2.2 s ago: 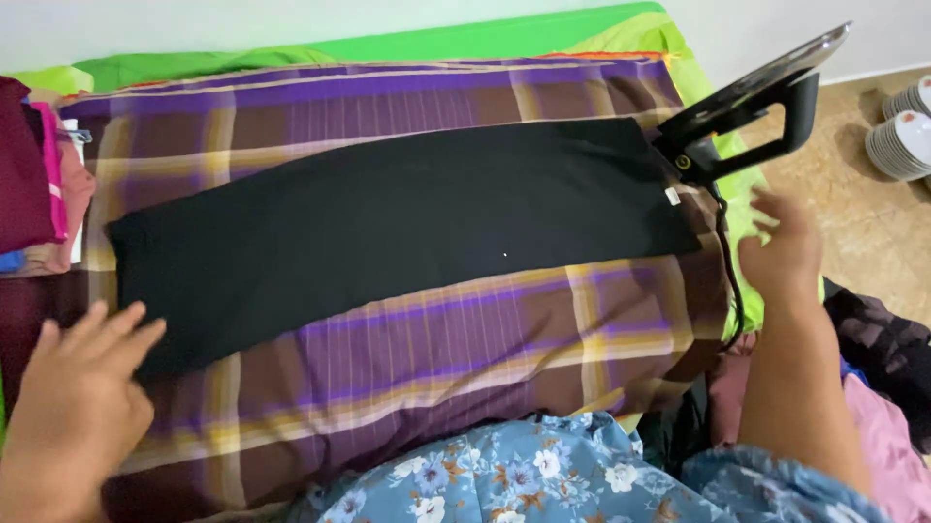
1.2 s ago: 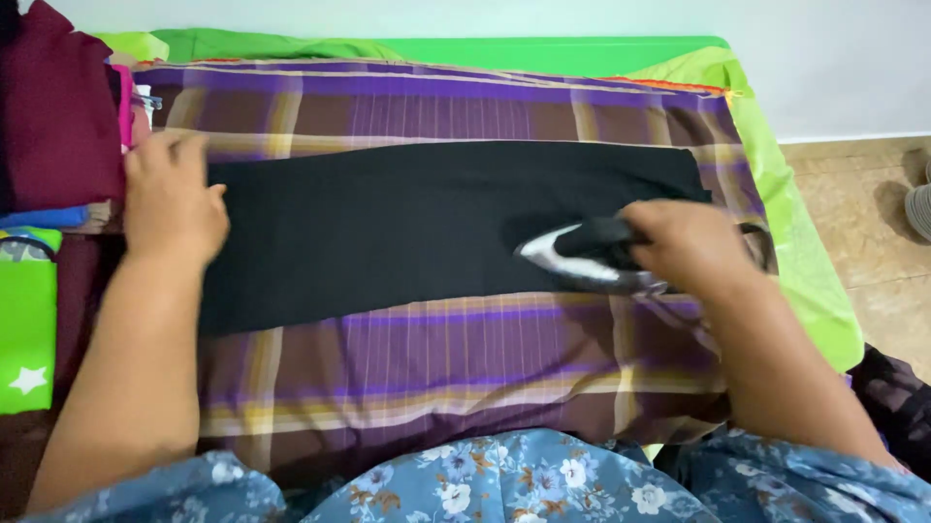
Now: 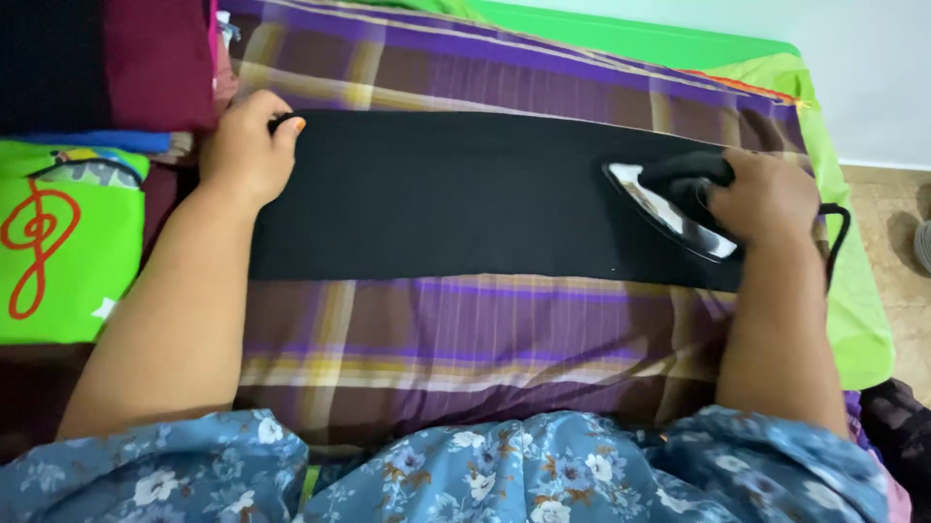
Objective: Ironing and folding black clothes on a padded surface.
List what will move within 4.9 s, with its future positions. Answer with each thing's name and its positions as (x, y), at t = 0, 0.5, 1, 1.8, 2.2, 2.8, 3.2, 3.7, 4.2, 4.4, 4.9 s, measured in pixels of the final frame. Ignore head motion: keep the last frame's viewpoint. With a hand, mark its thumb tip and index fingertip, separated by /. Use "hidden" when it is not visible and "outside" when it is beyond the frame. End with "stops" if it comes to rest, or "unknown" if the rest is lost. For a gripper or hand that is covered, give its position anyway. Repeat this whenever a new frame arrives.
black and silver clothes iron: (678, 200) (485, 243) (599, 208) (408, 202) (510, 189) (719, 254) (746, 184) (708, 249) (684, 253) (583, 260) (713, 211)
left hand: (299, 119)/(285, 113) (289, 121)/(281, 101) (357, 279)/(352, 158) (233, 120)/(248, 78) (366, 173)/(357, 114) (345, 184)/(324, 118) (331, 174)/(307, 111) (357, 189)/(342, 133) (369, 220)/(355, 143) (364, 211)/(349, 136) (342, 191)/(308, 122)
right hand: (714, 187)/(729, 170) (533, 225)/(536, 210) (643, 193)/(642, 179) (442, 182)/(441, 159) (534, 173)/(533, 155) (746, 251)/(753, 238) (773, 162)/(784, 154) (741, 247)/(745, 232) (728, 246)/(728, 231) (610, 253)/(612, 238) (742, 201)/(750, 186)

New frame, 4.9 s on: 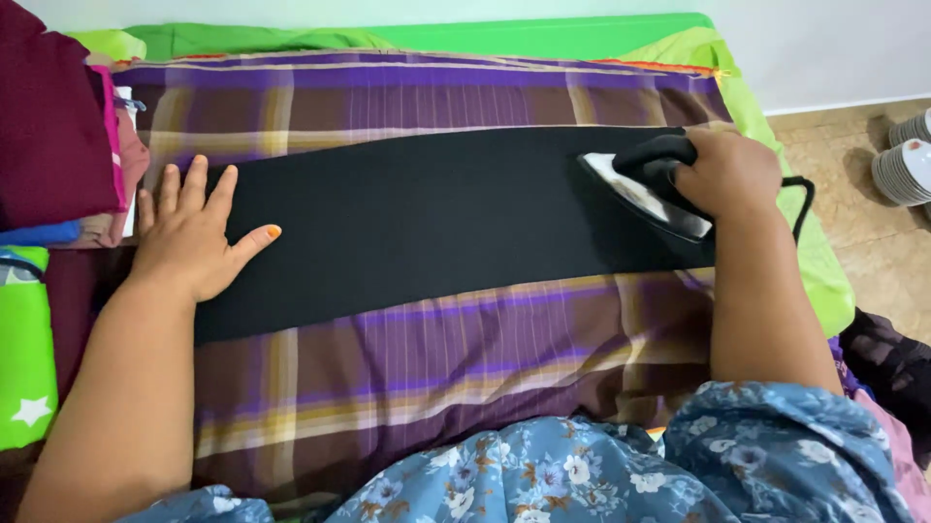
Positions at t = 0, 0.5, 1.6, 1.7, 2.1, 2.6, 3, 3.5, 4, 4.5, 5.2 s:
black and silver clothes iron: (652, 185) (587, 176) (808, 124) (813, 123) (867, 126) stops
black trousers: (436, 215) (436, 215) (436, 215) (436, 215) (436, 215) (436, 215) (437, 213) (489, 205) (588, 200) (571, 192) (531, 184)
left hand: (274, 228)/(225, 164) (254, 222)/(207, 160) unknown
right hand: (681, 168)/(687, 151) (611, 137)/(616, 135) (776, 152)/(799, 149) (792, 165)/(821, 158) (795, 165)/(796, 164) (671, 188)/(665, 175) (697, 207)/(707, 192) (673, 214)/(669, 185) (674, 188)/(664, 160) (677, 177)/(713, 141) (633, 186)/(655, 143)

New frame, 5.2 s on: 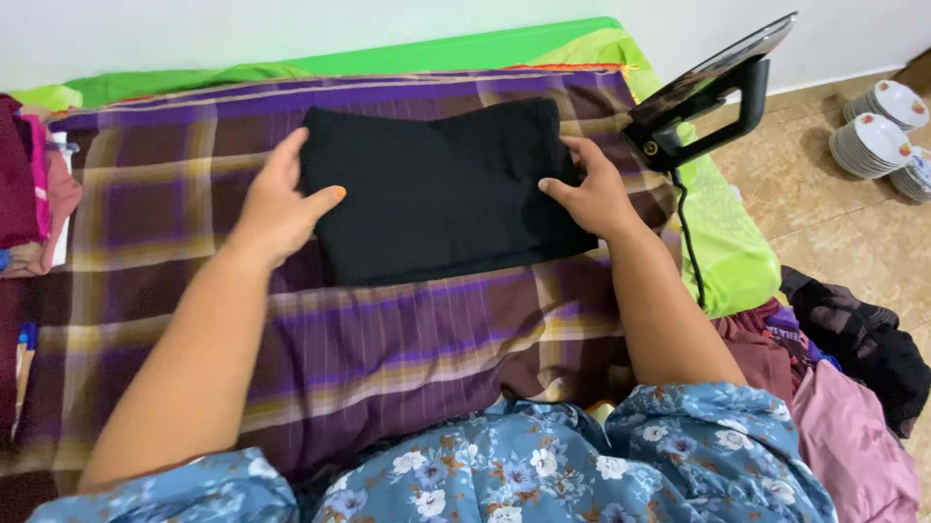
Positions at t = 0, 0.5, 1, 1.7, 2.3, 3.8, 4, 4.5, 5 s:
black and silver clothes iron: (704, 99) (704, 99) (704, 99) (704, 99) (704, 99) (463, 209) (451, 183) (367, 210) (419, 230)
black trousers: (448, 195) (429, 217) (437, 219) (439, 225) (424, 218) (427, 237) stops
left hand: (342, 191)/(304, 126) (348, 315)/(335, 280) (333, 309)/(336, 294) (358, 222)/(320, 164) (361, 296)/(358, 289) (372, 311)/(337, 216) (352, 322)/(314, 218) (236, 189)/(233, 168) (297, 234)/(264, 178)
right hand: (544, 185)/(558, 142) (553, 258)/(535, 230) (572, 250)/(560, 243) (488, 205)/(502, 154) (542, 257)/(550, 208) (491, 168)/(500, 156) (480, 143)/(483, 123) (402, 171)/(407, 153) (453, 192)/(458, 184)

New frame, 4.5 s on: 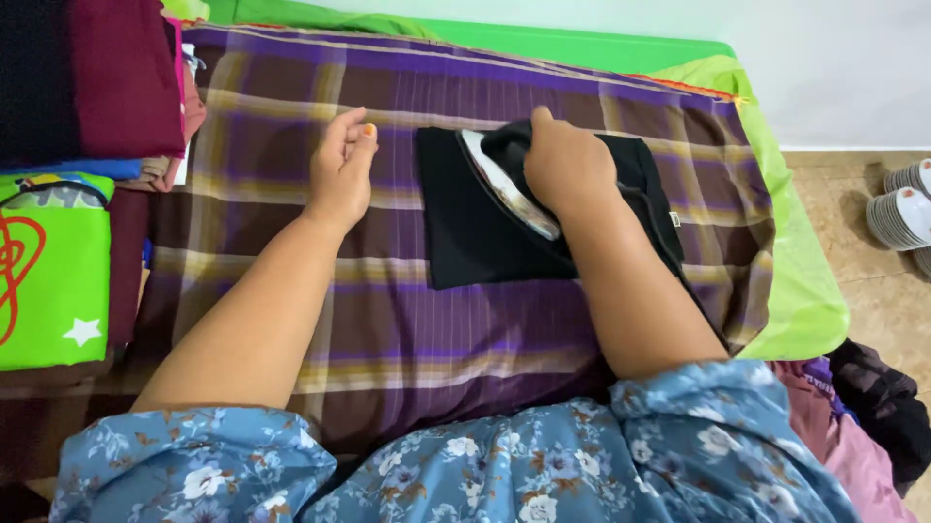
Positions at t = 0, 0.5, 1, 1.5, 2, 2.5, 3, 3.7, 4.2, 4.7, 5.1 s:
black and silver clothes iron: (509, 179) (555, 207) (636, 183) (671, 229) (640, 164) (617, 211) (579, 203) (519, 173) (498, 179) (508, 234) (461, 166)
left hand: (372, 133)/(367, 113) (433, 187)/(417, 128) (457, 252)/(451, 180) (442, 223)/(423, 157) (441, 224)/(422, 154) (440, 222)/(421, 155) (436, 221)/(416, 154) (431, 222)/(411, 156) (412, 165)/(379, 109) (390, 173)/(370, 105) (386, 168)/(361, 97)
right hand: (535, 149)/(541, 133) (576, 179)/(579, 173) (662, 152)/(679, 144) (692, 201)/(715, 191) (666, 134)/(679, 125) (636, 187)/(646, 180) (608, 178)/(616, 163) (546, 142)/(549, 131) (529, 151)/(532, 136) (532, 211)/(538, 194) (488, 136)/(489, 122)

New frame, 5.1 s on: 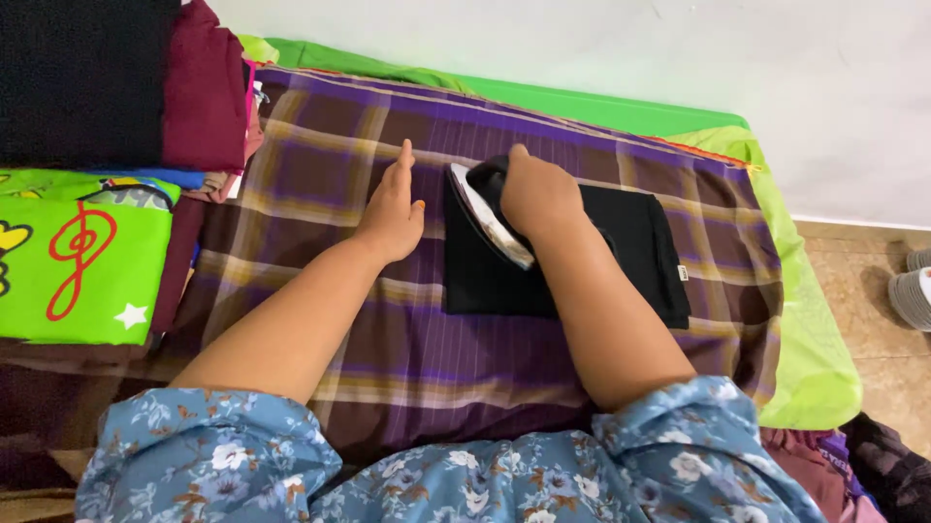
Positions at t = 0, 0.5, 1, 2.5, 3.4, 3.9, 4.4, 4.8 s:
black and silver clothes iron: (492, 211) (535, 300) (508, 287) (800, 195) (791, 195) (793, 192) (643, 231) (634, 246)
black trousers: (560, 259) (560, 259) (560, 259) (615, 243) (642, 237) (623, 252) stops
left hand: (419, 205)/(404, 140) (419, 194)/(401, 136) (398, 182)/(383, 143) (566, 220)/(573, 175) (661, 307)/(665, 272) (636, 342)/(657, 281) (585, 335)/(607, 319) (576, 256)/(583, 247)
right hand: (518, 184)/(520, 171) (569, 293)/(552, 271) (541, 273)/(538, 259) (809, 218)/(830, 212) (803, 211)/(829, 206) (815, 209)/(832, 201) (676, 204)/(681, 196) (659, 222)/(677, 214)

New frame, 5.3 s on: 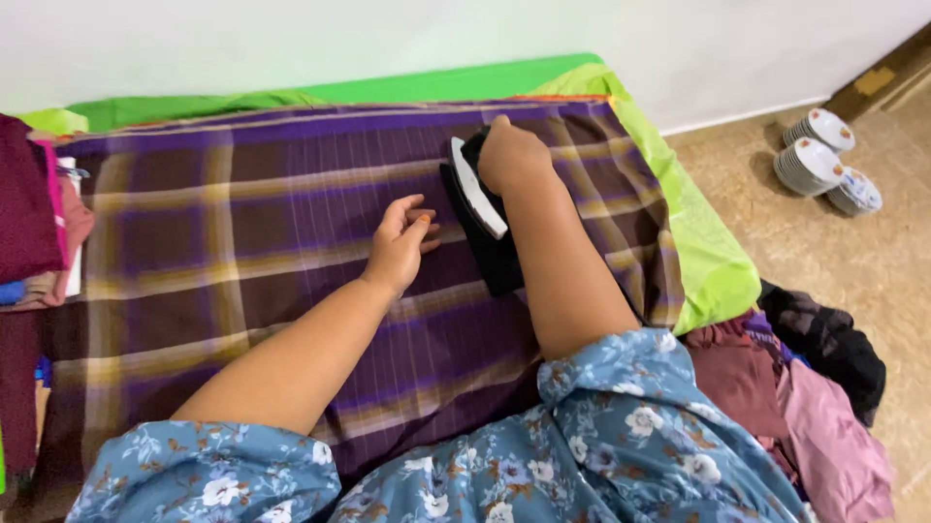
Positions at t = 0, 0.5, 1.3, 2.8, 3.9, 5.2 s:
black and silver clothes iron: (480, 183) (543, 223) (556, 225) (519, 216) (611, 105) (636, 113)
black trousers: (498, 244) (498, 244) (498, 244) (498, 244) (498, 244) (442, 208)
left hand: (425, 217)/(424, 198) (427, 220)/(421, 196) (425, 221)/(421, 197) (391, 198)/(390, 181) (400, 205)/(393, 184) (397, 198)/(398, 191)
right hand: (494, 147)/(503, 138) (565, 191)/(571, 182) (570, 205)/(587, 198) (530, 189)/(533, 183) (608, 131)/(624, 127) (509, 190)/(513, 168)

